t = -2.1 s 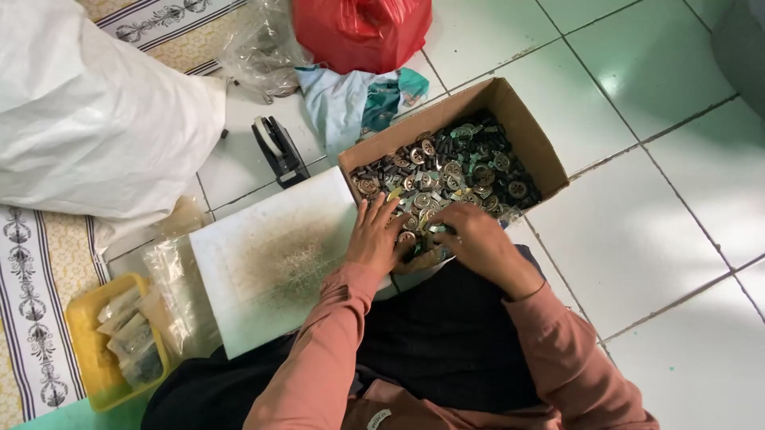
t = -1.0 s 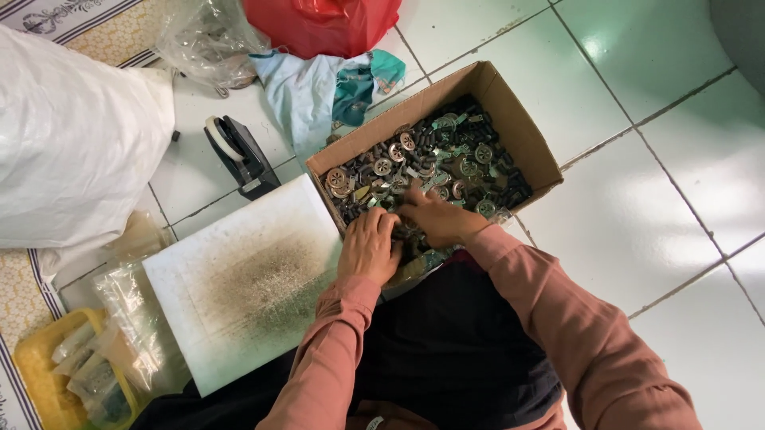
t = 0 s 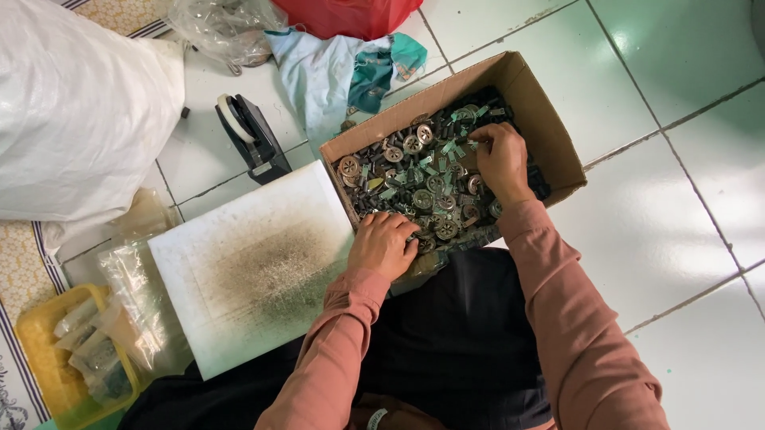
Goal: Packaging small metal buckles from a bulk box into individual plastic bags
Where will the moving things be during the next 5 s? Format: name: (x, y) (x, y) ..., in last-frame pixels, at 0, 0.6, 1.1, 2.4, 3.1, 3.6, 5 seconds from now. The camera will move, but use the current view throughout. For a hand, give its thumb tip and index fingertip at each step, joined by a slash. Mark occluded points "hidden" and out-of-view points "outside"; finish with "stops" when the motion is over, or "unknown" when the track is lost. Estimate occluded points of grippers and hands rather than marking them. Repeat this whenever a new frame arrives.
bunch of small metal buckles: hidden hidden hidden hidden (398, 181) (382, 209) (374, 206)
left hand: (416, 241)/(415, 230) (416, 240)/(414, 230) (416, 238)/(415, 228) (418, 239)/(416, 230) (376, 192)/(372, 175) (378, 207)/(389, 187) (365, 197)/(379, 175)
right hand: (486, 147)/(474, 137) (450, 154)/(453, 140) (444, 170)/(448, 151) (424, 173)/(434, 161) (408, 179)/(406, 173) (447, 154)/(447, 140) (451, 160)/(443, 151)

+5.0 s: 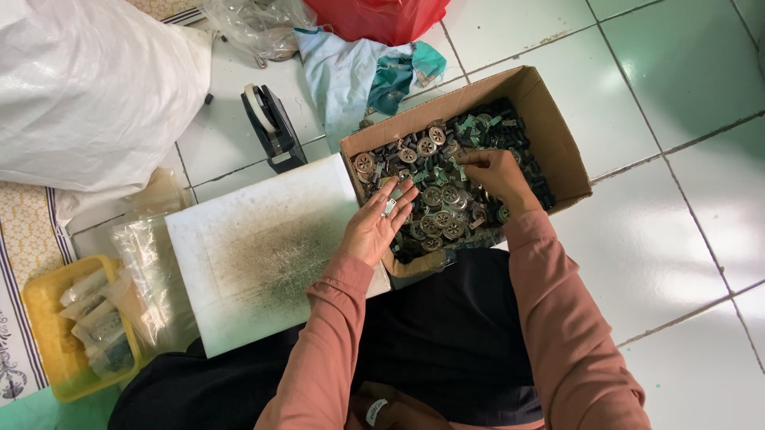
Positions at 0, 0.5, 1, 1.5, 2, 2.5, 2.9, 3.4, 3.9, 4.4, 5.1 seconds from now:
right hand: (466, 169)/(458, 160) (457, 154)/(448, 145) (462, 186)/(471, 175) (448, 182)/(448, 167) (461, 188)/(457, 176) (399, 193)/(398, 178) (422, 181)/(419, 167) (463, 163)/(461, 163) (471, 148)/(473, 146) (450, 176)/(464, 164) (448, 158)/(454, 159)

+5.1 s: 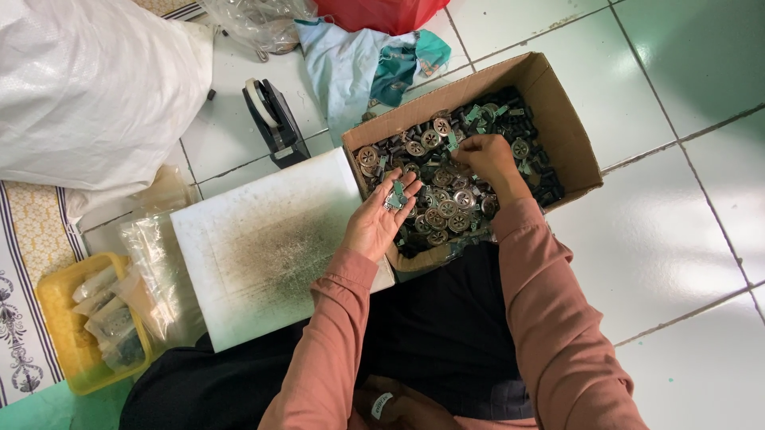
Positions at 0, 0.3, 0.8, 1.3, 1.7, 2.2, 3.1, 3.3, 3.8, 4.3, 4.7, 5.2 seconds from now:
right hand: (450, 154)/(456, 154) (448, 147)/(449, 151) (405, 185)/(401, 176) (399, 206)/(396, 198) (395, 194)/(395, 195) (465, 150)/(465, 142) (451, 166)/(446, 160) (454, 165)/(453, 159) (449, 156)/(445, 157) (429, 161)/(428, 150) (427, 162)/(425, 156) (426, 164)/(424, 160)

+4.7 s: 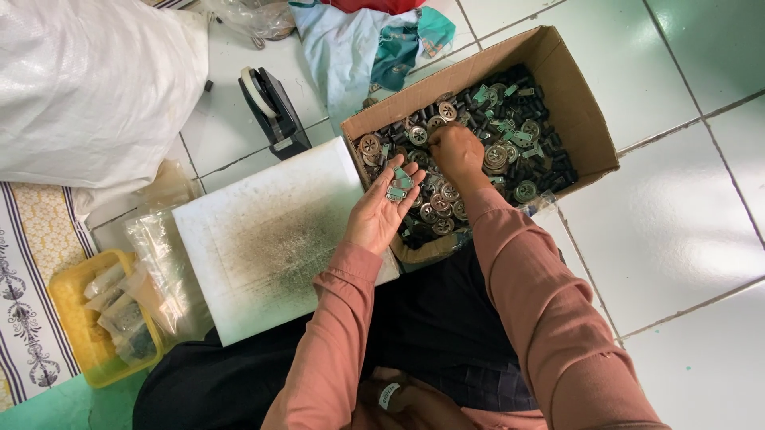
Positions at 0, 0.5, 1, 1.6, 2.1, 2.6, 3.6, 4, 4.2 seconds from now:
bunch of small metal buckles: (399, 185) (400, 186) (399, 185) (364, 232) (301, 229) (314, 225) (310, 224) (306, 225) (311, 221)
left hand: (383, 178)/(401, 157) (384, 179)/(403, 157) (383, 179)/(403, 156) (357, 251)/(362, 231) (272, 263)/(271, 234) (263, 254)/(258, 227) (275, 253)/(259, 241) (268, 251)/(260, 245) (270, 249)/(265, 242)
right hand: (433, 147)/(430, 141) (432, 149)/(430, 145) (439, 149)/(444, 145) (435, 197)/(437, 188) (288, 246)/(289, 239) (291, 241)/(283, 232) (294, 244)/(296, 237) (280, 242)/(280, 235) (287, 240)/(287, 234)

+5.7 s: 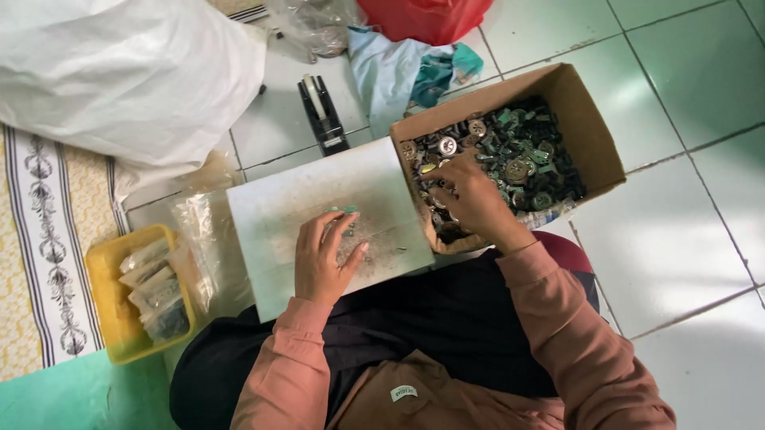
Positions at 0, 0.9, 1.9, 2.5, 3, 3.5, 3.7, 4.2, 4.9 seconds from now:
bunch of small metal buckles: (348, 223) (351, 207) stops
left hand: (364, 242)/(355, 214) (466, 224)/(465, 211) (459, 216)/(457, 207) (468, 219)/(467, 205) stops
right hand: (434, 187)/(426, 174) (465, 167)/(470, 154) (527, 150)/(522, 145) (513, 155)/(516, 138) (506, 159)/(510, 149) (511, 147)/(514, 139) (498, 153)/(509, 136) (497, 156)/(501, 140) (523, 129)/(519, 132)

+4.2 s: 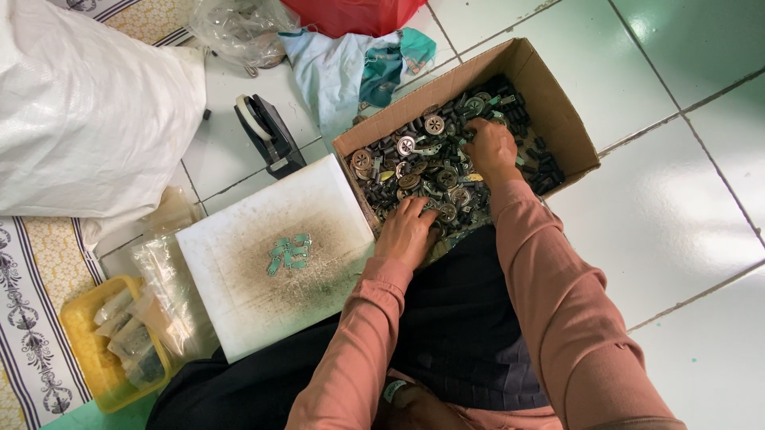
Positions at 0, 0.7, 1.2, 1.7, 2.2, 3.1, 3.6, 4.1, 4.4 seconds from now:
small silver metal buckles: hidden (492, 118) (484, 112) hidden hidden hidden hidden hidden (458, 139)
left hand: (433, 230)/(433, 213) (436, 228)/(435, 213) (435, 227)/(435, 212) (434, 227)/(434, 212) (434, 227)/(434, 210) (435, 219)/(436, 208) (436, 214)/(437, 204) (438, 213)/(444, 207) (368, 242)/(375, 226)
right hand: (467, 149)/(470, 131) (488, 119)/(486, 122) (487, 117)/(478, 113) (472, 139)/(471, 129) (476, 150)/(481, 142) (479, 143)/(483, 144) (485, 145)/(487, 142) (482, 137)/(485, 142) (456, 143)/(465, 143)

